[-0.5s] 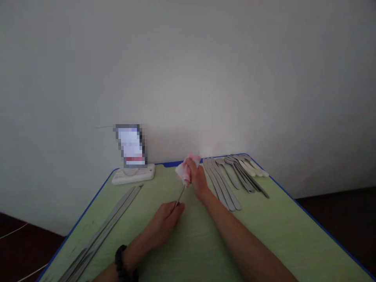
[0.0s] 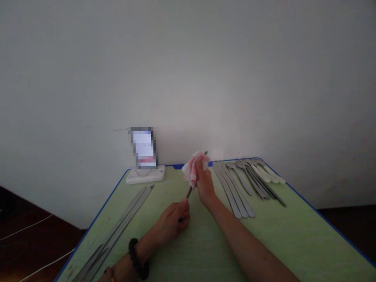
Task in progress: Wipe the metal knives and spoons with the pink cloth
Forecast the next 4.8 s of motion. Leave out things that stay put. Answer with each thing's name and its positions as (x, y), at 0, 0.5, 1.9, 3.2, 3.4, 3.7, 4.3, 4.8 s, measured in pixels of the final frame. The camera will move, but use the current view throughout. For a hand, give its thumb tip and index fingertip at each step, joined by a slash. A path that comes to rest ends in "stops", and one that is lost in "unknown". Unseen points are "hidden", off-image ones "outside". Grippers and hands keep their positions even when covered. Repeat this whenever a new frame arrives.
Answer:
pink and white cloth: (194, 167) hidden (207, 164) (195, 166) (194, 164) (181, 171) (185, 167) (190, 168)
metal table knife: (193, 184) (202, 183) (200, 185) (191, 181) (189, 179) (181, 178) (182, 180) (186, 180)
left hand: (188, 197)/(181, 216) (193, 202)/(183, 223) (192, 202)/(182, 225) (188, 191)/(182, 214) (184, 188)/(179, 210) (179, 182)/(176, 207) (180, 184)/(182, 207) (185, 189)/(191, 200)

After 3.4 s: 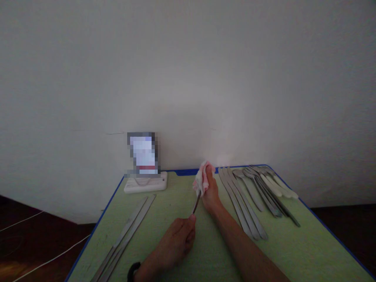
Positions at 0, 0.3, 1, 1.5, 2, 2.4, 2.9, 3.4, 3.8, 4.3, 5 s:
pink and white cloth: (203, 178) (189, 187) (193, 182) (198, 181) (194, 204) (197, 214) (201, 211) (218, 181) (198, 209) (219, 175) (203, 217)
metal table knife: (199, 198) (190, 197) (190, 198) (196, 199) (201, 202) (205, 209) (203, 232) (216, 209) (203, 221) (215, 206) (185, 224)
left hand: (195, 212)/(189, 236) (189, 205)/(185, 233) (190, 206)/(191, 233) (196, 214)/(200, 221) (203, 230)/(198, 254) (206, 243)/(197, 268) (205, 242)/(207, 258) (208, 242)/(209, 241) (202, 238)/(202, 233) (206, 243)/(207, 246) (190, 219)/(192, 234)
right hand: (208, 166)/(198, 179) (190, 174)/(188, 190) (193, 172)/(190, 182) (196, 174)/(193, 180) (195, 195)/(195, 204) (197, 206)/(197, 215) (205, 199)/(204, 211) (222, 175)/(220, 192) (203, 198)/(203, 220) (226, 167)/(220, 182) (202, 232)/(202, 233)

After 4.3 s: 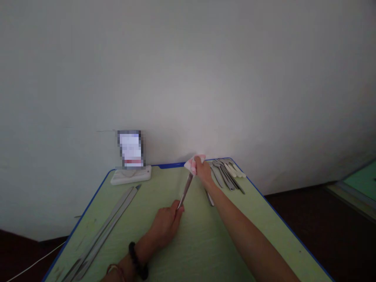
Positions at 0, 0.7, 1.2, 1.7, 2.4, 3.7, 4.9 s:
pink and white cloth: (193, 164) (181, 194) (172, 178) stops
metal table knife: (189, 183) (165, 193) (183, 201) (191, 192) (198, 186) (202, 184) (203, 184)
left hand: (181, 206)/(182, 211) (169, 189)/(171, 200) (189, 199)/(190, 207) (194, 188)/(192, 195) (202, 193)/(201, 180) (218, 206)/(212, 183) (222, 203)/(213, 182)
right hand: (197, 155)/(193, 167) (178, 198)/(178, 201) (202, 199)/(197, 185) (218, 194)/(210, 189) (214, 195)/(207, 185) (220, 193)/(213, 188) (219, 192)/(213, 186)

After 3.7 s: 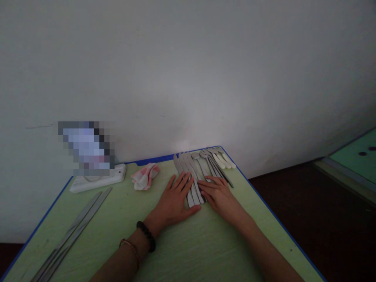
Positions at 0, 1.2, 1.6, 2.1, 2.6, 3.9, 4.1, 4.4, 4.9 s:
pink and white cloth: (145, 176) (145, 176) (145, 176) (145, 176) (140, 178) (156, 179) (154, 177) (146, 182) (147, 192)
metal table knife: (78, 232) (78, 232) (78, 232) (78, 232) (78, 232) (130, 212) (130, 212) (128, 208) (131, 206)
left hand: (201, 207)/(195, 178) (205, 202)/(197, 177) (205, 204)/(196, 178) (177, 237)/(181, 207) (108, 234)/(104, 212) (123, 212)/(124, 213) (125, 211)/(122, 217) (120, 206)/(124, 208) (127, 201)/(127, 208)
right hand: (203, 190)/(196, 185) (204, 188)/(197, 181) (204, 187)/(197, 181) (195, 195)/(188, 184) (146, 196)/(140, 179) (163, 184)/(160, 177) (154, 185)/(160, 181) (157, 179)/(158, 175) (153, 185)/(157, 188)

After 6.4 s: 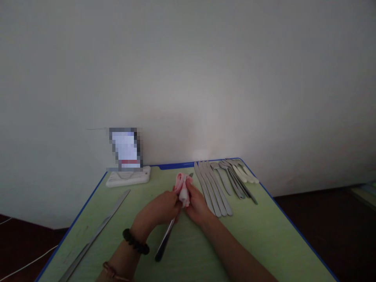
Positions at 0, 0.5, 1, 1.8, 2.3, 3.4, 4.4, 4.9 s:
pink and white cloth: (183, 189) (190, 181) (223, 150) (214, 155) (199, 155) (212, 158) (186, 166) (186, 167)
metal table knife: (175, 215) (185, 203) (220, 179) (205, 181) (189, 171) (200, 185) (186, 170) (186, 172)
left hand: (179, 204)/(178, 214) (189, 197)/(183, 216) (168, 211)/(174, 215) (184, 208)/(182, 217) (178, 197)/(169, 208) (188, 216)/(184, 232) (182, 189)/(175, 205) (181, 198)/(170, 220)
right hand: (187, 178)/(180, 182) (198, 169)/(192, 173) (234, 138)/(230, 137) (225, 142)/(219, 138) (202, 147)/(201, 159) (225, 139)/(211, 139) (194, 156)/(176, 157) (195, 151)/(180, 150)

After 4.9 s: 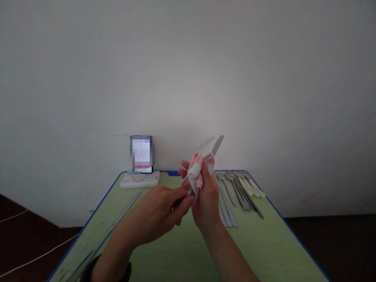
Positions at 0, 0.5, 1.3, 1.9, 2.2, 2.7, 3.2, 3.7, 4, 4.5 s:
pink and white cloth: (197, 172) (216, 168) (221, 167) (192, 174) (197, 175) (196, 174) (194, 174) (182, 175) (184, 174) (186, 172)
metal table knife: (199, 175) (208, 185) (203, 178) (195, 169) (204, 171) (203, 168) (201, 168) (195, 171) (195, 168) (193, 166)
left hand: (193, 198)/(182, 217) (192, 207)/(184, 224) (179, 191)/(174, 206) (186, 186)/(182, 199) (164, 170)/(160, 178) (147, 161)/(140, 149) (151, 165)/(149, 159) (179, 192)/(171, 203) (181, 191)/(172, 195) (184, 187)/(174, 200)
right hand: (206, 159)/(192, 157) (222, 158)/(216, 153) (226, 157)/(221, 155) (194, 164)/(181, 168) (200, 163)/(192, 167) (200, 162)/(193, 166) (198, 162)/(191, 167) (188, 166)/(175, 175) (183, 167)/(179, 180) (186, 166)/(182, 185)

